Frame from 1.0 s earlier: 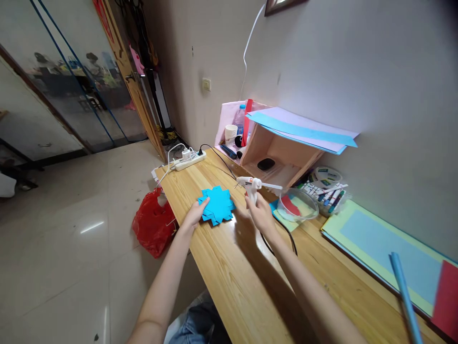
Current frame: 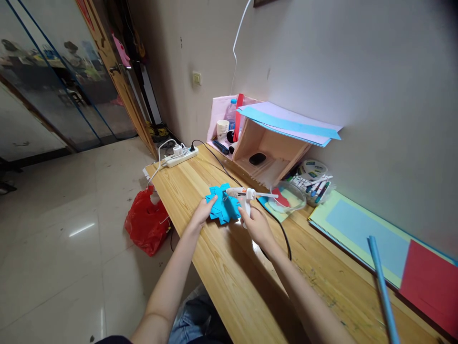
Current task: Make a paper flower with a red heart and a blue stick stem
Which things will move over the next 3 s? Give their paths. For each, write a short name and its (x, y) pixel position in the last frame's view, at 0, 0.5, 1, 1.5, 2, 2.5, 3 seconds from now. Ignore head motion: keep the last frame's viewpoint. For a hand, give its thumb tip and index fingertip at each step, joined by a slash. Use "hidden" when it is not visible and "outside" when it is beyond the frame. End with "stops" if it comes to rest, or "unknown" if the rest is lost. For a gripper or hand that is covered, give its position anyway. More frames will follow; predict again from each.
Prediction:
white hot glue gun: (247, 198) (250, 206) (255, 216) (255, 218) (249, 197) (248, 197) (251, 203)
right hand: (240, 208)/(239, 218) (244, 216)/(244, 229) (249, 228)/(248, 240) (252, 229)/(248, 234) (243, 205)/(243, 216) (243, 206)/(244, 217) (245, 212)/(246, 225)

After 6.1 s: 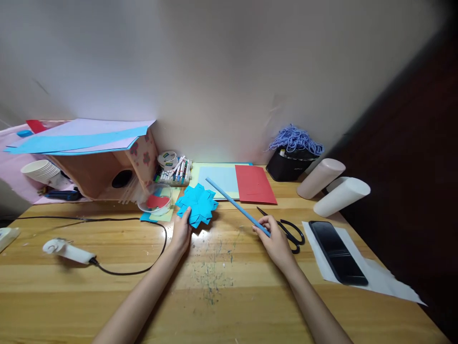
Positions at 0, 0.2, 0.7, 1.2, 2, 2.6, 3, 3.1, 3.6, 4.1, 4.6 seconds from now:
blue rolled paper stick: (238, 206) (230, 210) (220, 217) (221, 219) (223, 218) (222, 219) (222, 219) (222, 219) (222, 220) stops
right hand: (256, 227)/(261, 226) (251, 229)/(252, 228) (246, 237)/(246, 234) (243, 238)/(241, 241) (242, 236)/(236, 230) (239, 235)/(233, 224) stops

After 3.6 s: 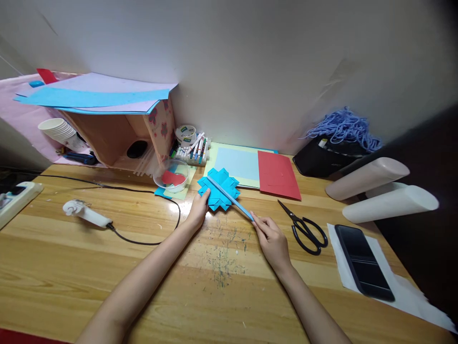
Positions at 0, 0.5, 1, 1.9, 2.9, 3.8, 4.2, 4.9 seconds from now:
blue layered paper flower with red heart: (218, 189) (218, 190) (220, 191) (218, 192) (232, 204) (238, 210) (237, 211) (235, 204)
blue rolled paper stick: (239, 206) (239, 208) (240, 209) (242, 208) (256, 217) (256, 220) (255, 221) (259, 218)
left hand: (211, 189)/(214, 189) (211, 190)/(212, 188) (205, 184)/(212, 182) (201, 177)/(214, 181) (228, 200)/(226, 197) (233, 205)/(231, 201) (233, 204)/(233, 200) (228, 200)/(226, 196)

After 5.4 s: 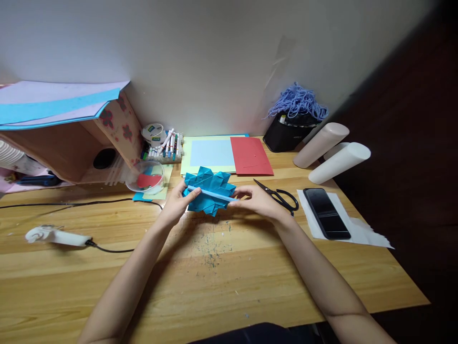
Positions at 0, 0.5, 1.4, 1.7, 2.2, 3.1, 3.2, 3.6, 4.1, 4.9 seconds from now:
blue layered paper flower with red heart: (209, 191) (212, 194) (210, 201) (206, 202) (217, 212) (216, 209) (216, 209) (217, 210) (221, 220) (213, 206)
blue rolled paper stick: (231, 200) (230, 202) (245, 222) (238, 217) (243, 227) (243, 226) (242, 224) (242, 225) (249, 237) (243, 220)
left hand: (201, 189)/(200, 183) (203, 191)/(203, 184) (204, 194)/(204, 190) (203, 193)/(202, 192) (216, 202)/(216, 198) (213, 200)/(213, 198) (213, 199)/(212, 196) (214, 200)/(214, 198) (221, 208)/(222, 202) (209, 196)/(208, 195)
right hand: (231, 205)/(230, 202) (230, 206)/(226, 203) (246, 181)/(244, 182) (260, 173)/(260, 169) (221, 204)/(223, 195) (232, 188)/(229, 192) (228, 196)/(228, 194) (232, 187)/(228, 188) (225, 200)/(223, 202) (246, 182)/(252, 178)

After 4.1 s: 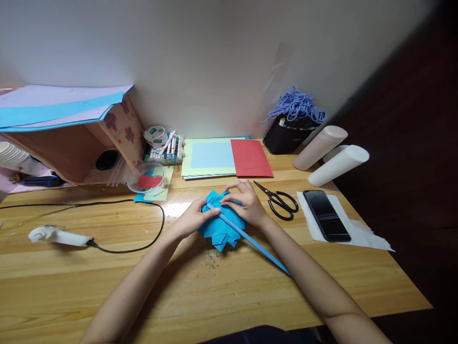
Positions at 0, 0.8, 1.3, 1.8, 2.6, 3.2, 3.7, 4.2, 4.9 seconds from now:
blue layered paper flower with red heart: (221, 221) (213, 208) (216, 211) (218, 212) (218, 214) (211, 214) (208, 216) (204, 194) (202, 162)
blue rolled paper stick: (248, 238) (243, 221) (242, 224) (246, 229) (248, 233) (251, 231) (239, 226) (238, 202) (245, 202)
left hand: (222, 209)/(222, 204) (209, 197)/(209, 196) (213, 200)/(212, 197) (215, 202)/(214, 199) (216, 203)/(215, 200) (209, 202)/(210, 200) (206, 204)/(208, 201) (197, 188)/(197, 188) (199, 196)/(201, 176)
right hand: (225, 201)/(223, 204) (246, 184)/(251, 179) (231, 197)/(231, 194) (237, 191)/(238, 194) (237, 194)/(238, 196) (162, 175)/(169, 173) (156, 177)/(149, 172) (267, 218)/(263, 223) (251, 213)/(248, 213)

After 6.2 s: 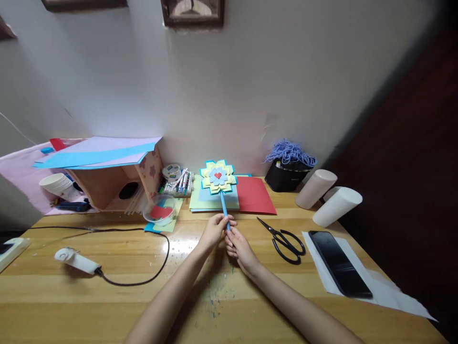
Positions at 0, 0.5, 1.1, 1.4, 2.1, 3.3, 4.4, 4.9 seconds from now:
blue layered paper flower with red heart: (218, 177) (221, 178) (224, 188) (221, 185) (212, 186) stops
blue rolled paper stick: (225, 209) (241, 218) (236, 234) (226, 227) (221, 235) (208, 227) stops
light blue paper sheet: (210, 194) (210, 194) (210, 194) (210, 194) (210, 194) (222, 192) (231, 167) (228, 253)
left hand: (233, 216)/(232, 219) (198, 242)/(199, 235) (193, 245)/(197, 242) (195, 246)/(199, 245) (197, 248)/(203, 247) (202, 258)/(208, 263) (202, 262)/(209, 265) (193, 244)/(216, 246)
right hand: (226, 229)/(225, 231) (242, 223)/(241, 229) (234, 226)/(229, 224) (226, 225)/(227, 216) (225, 229)/(225, 219) (225, 205)/(225, 200) (236, 167)/(232, 171) (250, 272)/(233, 266)

